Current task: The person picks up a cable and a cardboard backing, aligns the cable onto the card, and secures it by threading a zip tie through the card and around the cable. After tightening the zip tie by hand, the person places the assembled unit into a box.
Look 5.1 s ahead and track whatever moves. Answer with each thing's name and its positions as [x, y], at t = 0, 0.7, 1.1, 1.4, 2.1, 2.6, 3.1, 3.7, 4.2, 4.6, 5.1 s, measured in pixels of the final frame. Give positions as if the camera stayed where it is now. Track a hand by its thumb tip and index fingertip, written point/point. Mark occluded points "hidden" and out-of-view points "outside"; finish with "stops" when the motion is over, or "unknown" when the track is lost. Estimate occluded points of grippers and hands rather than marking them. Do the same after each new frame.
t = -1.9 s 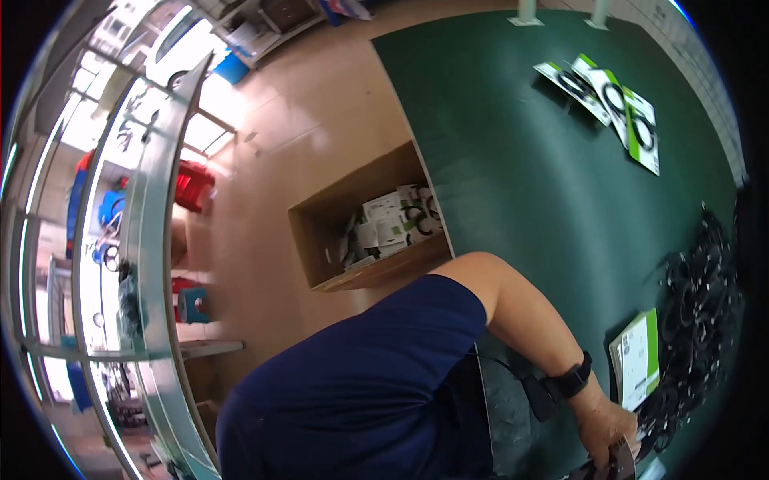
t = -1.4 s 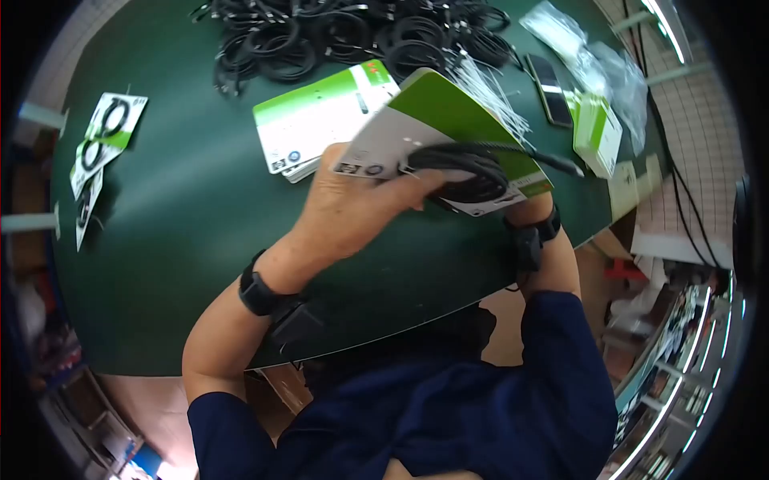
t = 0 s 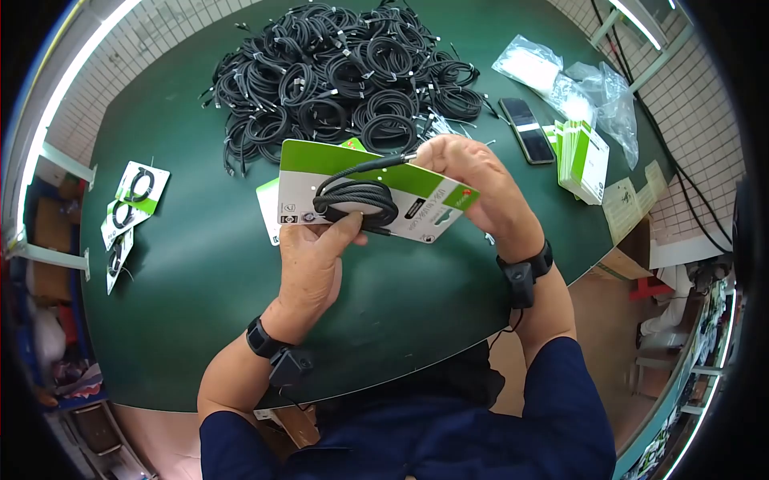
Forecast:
green and white card with coiled black cable: [370, 194] [385, 223] [392, 246] [382, 242] [378, 251] [396, 248] [401, 254] [419, 251] [419, 255] [423, 266] [422, 271]
white zip tie: hidden hidden hidden hidden hidden hidden hidden hidden [486, 153] [444, 209] [418, 213]
left hand: [360, 219]/[353, 195] [347, 214]/[339, 163] [360, 244]/[371, 205] [364, 251]/[373, 217] [360, 263]/[365, 248] [359, 264]/[364, 252] [361, 268]/[367, 256] [381, 261]/[387, 252] [380, 267]/[382, 259] [389, 278]/[396, 266] [389, 282]/[393, 271]
right hand: [425, 170]/[418, 173] [421, 202]/[418, 187] [399, 229]/[397, 210] [400, 236]/[400, 226] [397, 248]/[399, 238] [441, 192]/[446, 181] [452, 186]/[459, 183] [465, 170]/[469, 163] [474, 154]/[474, 145] [437, 179]/[439, 186] [408, 197]/[414, 206]

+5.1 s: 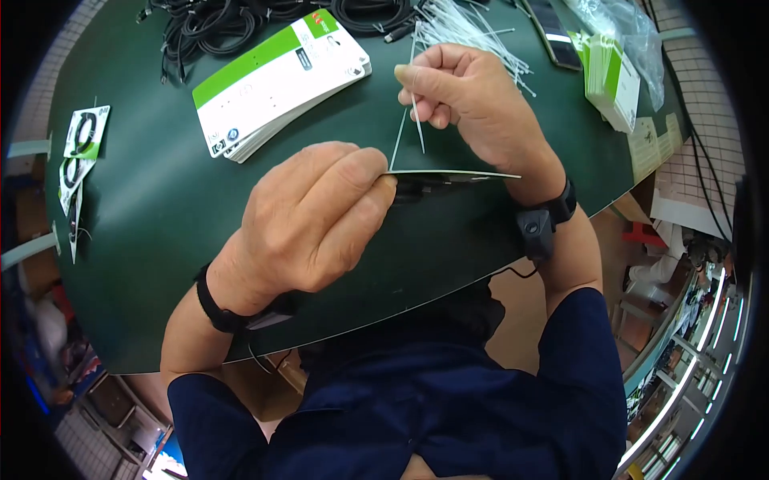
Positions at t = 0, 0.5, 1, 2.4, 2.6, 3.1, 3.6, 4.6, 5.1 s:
green and white card with coiled black cable: [423, 181] [422, 183] [423, 182] [431, 179] [422, 174] [406, 176] [355, 186] [372, 184] [353, 188]
white zip tie: [415, 96] [399, 101] [395, 106] hidden hidden hidden hidden hidden hidden
left hand: [371, 198]/[376, 181] [373, 196]/[376, 182] [370, 193]/[373, 182] [372, 192]/[385, 184] [349, 187]/[362, 181] [325, 175]/[352, 167] [301, 135]/[309, 123] [343, 145]/[336, 123] unknown
right hand: [401, 71]/[409, 87] [391, 81]/[396, 94] [385, 94]/[395, 105] [388, 142]/[379, 150] [383, 122]/[376, 134] [392, 120]/[385, 127] [370, 155]/[376, 133] [328, 112]/[323, 102] unknown

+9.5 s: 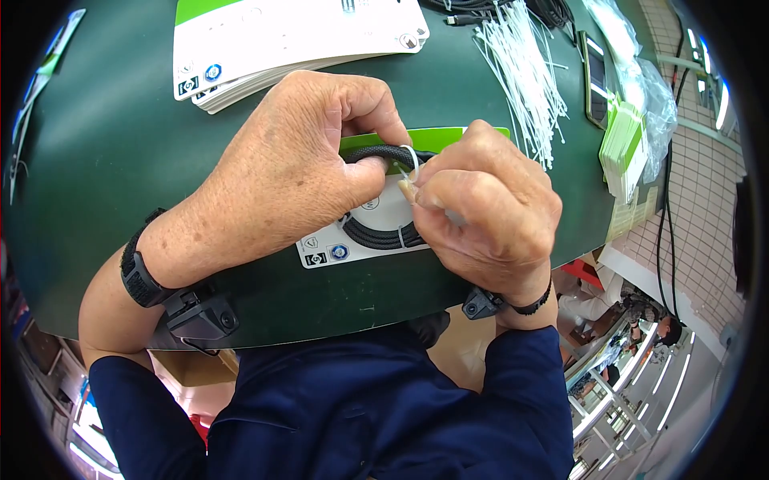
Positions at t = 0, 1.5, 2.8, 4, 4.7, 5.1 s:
green and white card with coiled black cable: [390, 198] [363, 134] [440, 219] [483, 51] [495, 43] [458, 59]
white zip tie: [411, 157] [332, 86] [411, 138] hidden [417, 35] [370, 40]
left hand: [371, 164]/[387, 152] [299, 73]/[298, 47] [400, 220]/[450, 212] [411, 45]/[423, 13] [445, 118]/[437, 35] [401, 124]/[405, 83]
right hand: [417, 177]/[437, 194] [383, 173]/[414, 141] [445, 127]/[460, 135] [502, 120]/[483, 36] [509, 113]/[501, 39] [475, 125]/[478, 32]

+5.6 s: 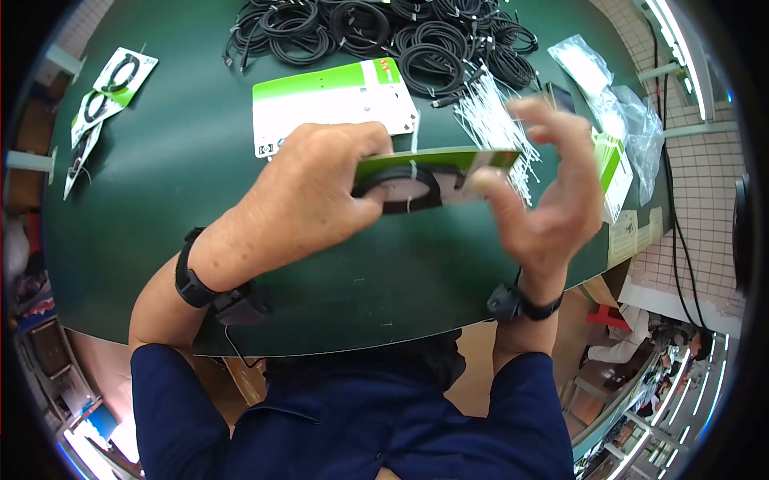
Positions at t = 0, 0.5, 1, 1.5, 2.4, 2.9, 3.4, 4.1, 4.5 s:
green and white card with coiled black cable: [427, 178] [406, 152] [403, 161] [394, 137] [418, 187] [435, 165] [393, 138] [377, 123] [379, 124]
white zip tie: [415, 150] [421, 153] [428, 156] [434, 159] [453, 218] [471, 34] [434, 73] [433, 64] [433, 67]
white zip tie: hidden hidden hidden hidden hidden hidden [483, 162] [481, 202] [490, 235]
left hand: [373, 186]/[369, 166] [401, 157]/[370, 48] [399, 152]/[391, 127] [376, 131]/[376, 103] [388, 164]/[406, 153] [410, 198]/[416, 130] [386, 170]/[413, 142] [373, 161]/[368, 147] [380, 166]/[369, 151]
right hand: [483, 158]/[541, 95] [430, 172]/[442, 142] [422, 175]/[437, 152] [491, 136]/[497, 130] [498, 145]/[498, 141] [511, 125]/[510, 129] [488, 134]/[482, 128] [450, 191]/[463, 173] [440, 219]/[450, 201]

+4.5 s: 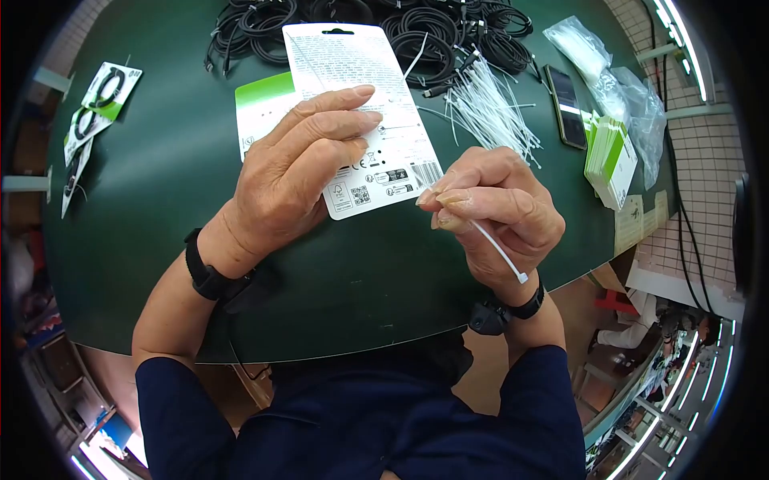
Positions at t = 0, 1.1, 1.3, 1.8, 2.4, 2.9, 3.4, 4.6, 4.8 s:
green and white card with coiled black cable: [363, 120] [369, 153] [376, 204] [414, 185] [370, 183] [377, 158] [363, 148] [380, 173] [386, 181]
white zip tie: [417, 55] [406, 64] [423, 120] hidden hidden hidden hidden hidden hidden
white zip tie: [487, 236] [460, 227] [497, 255] [437, 224] hidden hidden [377, 173] [407, 225] [439, 141]
left hand: [368, 165]/[353, 151] [387, 211]/[379, 197] [392, 257]/[393, 249] [382, 164]/[402, 146] [313, 99]/[346, 83] [339, 128]/[350, 93] [337, 115]/[354, 79] [362, 141]/[374, 104] [370, 150]/[381, 113]
right hand: [432, 221]/[442, 202] [421, 217]/[416, 203] [438, 248]/[436, 236] [500, 188]/[514, 129] [405, 168]/[377, 157] [416, 158]/[420, 152] [382, 232]/[397, 247] [384, 201]/[407, 196] [408, 170]/[437, 161]

